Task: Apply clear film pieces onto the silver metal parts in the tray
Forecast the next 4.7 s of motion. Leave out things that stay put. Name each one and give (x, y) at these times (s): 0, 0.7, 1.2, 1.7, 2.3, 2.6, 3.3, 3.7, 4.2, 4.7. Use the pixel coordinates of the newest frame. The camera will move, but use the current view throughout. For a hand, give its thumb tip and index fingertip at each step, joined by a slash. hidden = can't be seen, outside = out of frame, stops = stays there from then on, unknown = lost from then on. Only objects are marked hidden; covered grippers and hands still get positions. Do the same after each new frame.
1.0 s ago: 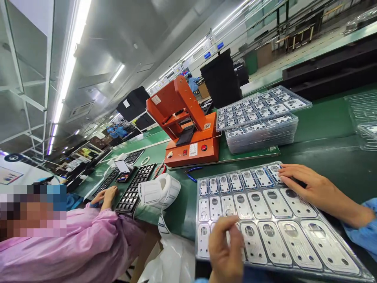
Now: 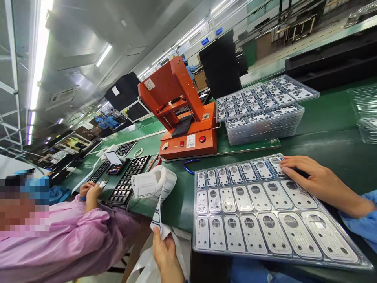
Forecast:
clear film piece with blue edges: hidden (153, 218) (160, 220) (156, 234) (158, 236) (182, 220) (198, 186) (193, 198) (194, 201) (196, 196)
white backing strip of film roll: (156, 216) (155, 216) (160, 217) (159, 225) (160, 214) stops
right hand: (285, 170)/(281, 170) (289, 168)/(282, 164) (184, 207)/(172, 206) (164, 221)/(166, 218) (172, 218)/(172, 212) (188, 217)/(190, 214) (204, 196)/(206, 198) (202, 203)/(204, 205) (203, 205)/(206, 207) (203, 195)/(205, 198)

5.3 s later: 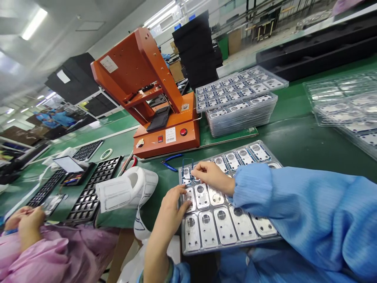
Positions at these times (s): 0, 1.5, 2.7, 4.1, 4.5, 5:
clear film piece with blue edges: (187, 167) (190, 163) (217, 144) stops
silver metal plate with holes: (188, 199) (188, 199) (190, 196) (207, 186) (200, 194) (197, 194)
left hand: (186, 200)/(186, 196) (181, 195)/(178, 197) (186, 198)/(181, 193) (207, 194)/(200, 188) (203, 199)/(201, 188) (201, 193)/(201, 184)
right hand: (191, 173)/(195, 176) (192, 168)/(197, 172) (220, 147)/(224, 151) stops

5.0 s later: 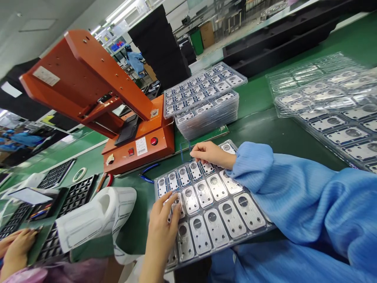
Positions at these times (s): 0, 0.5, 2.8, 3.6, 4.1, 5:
clear film piece with blue edges: (186, 153) (186, 151) (185, 161) (146, 226) (155, 221) (162, 218)
silver metal plate with holes: (176, 206) (166, 214) stops
left hand: (177, 206)/(177, 196) (209, 214)/(209, 202) (143, 262)/(145, 248) (137, 244)/(146, 238) (151, 228)/(154, 231) (160, 224)/(161, 230)
right hand: (190, 155)/(195, 158) (191, 155)/(196, 157) (193, 163)/(198, 166) (156, 232)/(158, 230) (161, 224)/(166, 225) (167, 221)/(171, 222)

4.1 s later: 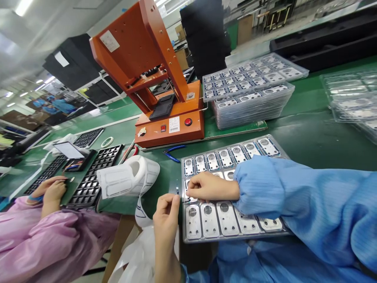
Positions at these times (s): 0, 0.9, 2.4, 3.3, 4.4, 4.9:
clear film piece with blue edges: (181, 192) (187, 192) (187, 189) (189, 189) stops
left hand: (178, 197)/(178, 202) (184, 197)/(183, 203) (185, 197)/(186, 202) (186, 197)/(187, 202) (186, 198)/(187, 201) (186, 199)/(187, 204)
right hand: (188, 196)/(193, 198) (194, 195)/(196, 197) (193, 196)/(197, 198) (196, 194)/(198, 196) (197, 195)/(200, 197) (194, 197)/(199, 197)

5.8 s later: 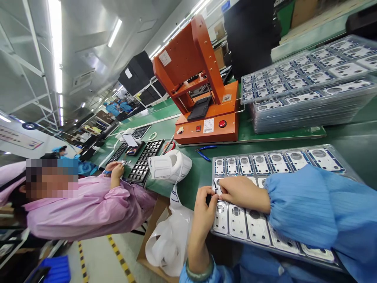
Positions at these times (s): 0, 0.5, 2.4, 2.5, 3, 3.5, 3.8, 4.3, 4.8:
clear film piece with blue edges: (217, 188) (217, 187) (211, 187) (210, 186) (212, 190) (213, 192) (212, 192) (212, 192) (212, 197)
silver metal plate with holes: (219, 187) (219, 187) (209, 182) (209, 182) (211, 186) (212, 189) (211, 190) (211, 190) (211, 196)
left hand: (215, 196)/(215, 197) (215, 195)/(215, 198) (213, 193)/(205, 195) (213, 195)/(203, 196) (210, 199)/(199, 193) (205, 199)/(204, 194) (204, 199)/(204, 195) (206, 199)/(204, 197) (206, 200)/(205, 200)
right hand: (222, 195)/(227, 196) (220, 195)/(224, 194) (219, 195)/(224, 192) (220, 195)/(224, 194) (223, 196)/(227, 196) (223, 198)/(225, 198) (223, 200)/(225, 199) (223, 201)/(225, 201) (225, 207)/(225, 206)

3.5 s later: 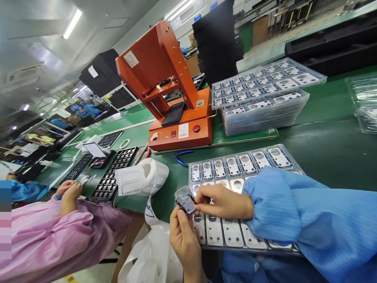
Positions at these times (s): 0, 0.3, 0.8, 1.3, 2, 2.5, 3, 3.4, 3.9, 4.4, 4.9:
clear film piece with blue edges: (187, 204) (187, 203) (187, 203) (187, 209) (189, 218) (190, 222) (192, 221) (194, 220) (190, 219) (192, 219) (198, 220)
silver metal plate with holes: (186, 200) (186, 200) (186, 201) (186, 207) (188, 217) (189, 221) (191, 220) (194, 220) (189, 219) (191, 219) (198, 220)
left hand: (179, 212)/(180, 206) (179, 213)/(180, 207) (181, 212)/(180, 209) (181, 213)/(181, 213) (176, 219)/(179, 216) (175, 220)/(181, 219) (177, 219)/(182, 214) (179, 217)/(184, 211) (177, 217)/(184, 211) (177, 216)/(185, 211) (184, 215)/(190, 211)
right hand: (197, 208)/(199, 208) (197, 210)/(199, 209) (198, 211)/(200, 211) (200, 217)/(200, 216) (203, 225)/(203, 225) (203, 230)/(205, 228) (201, 226)/(204, 227) (204, 243)/(212, 224) (198, 230)/(203, 225) (202, 229)/(206, 226) (198, 213)/(204, 217)

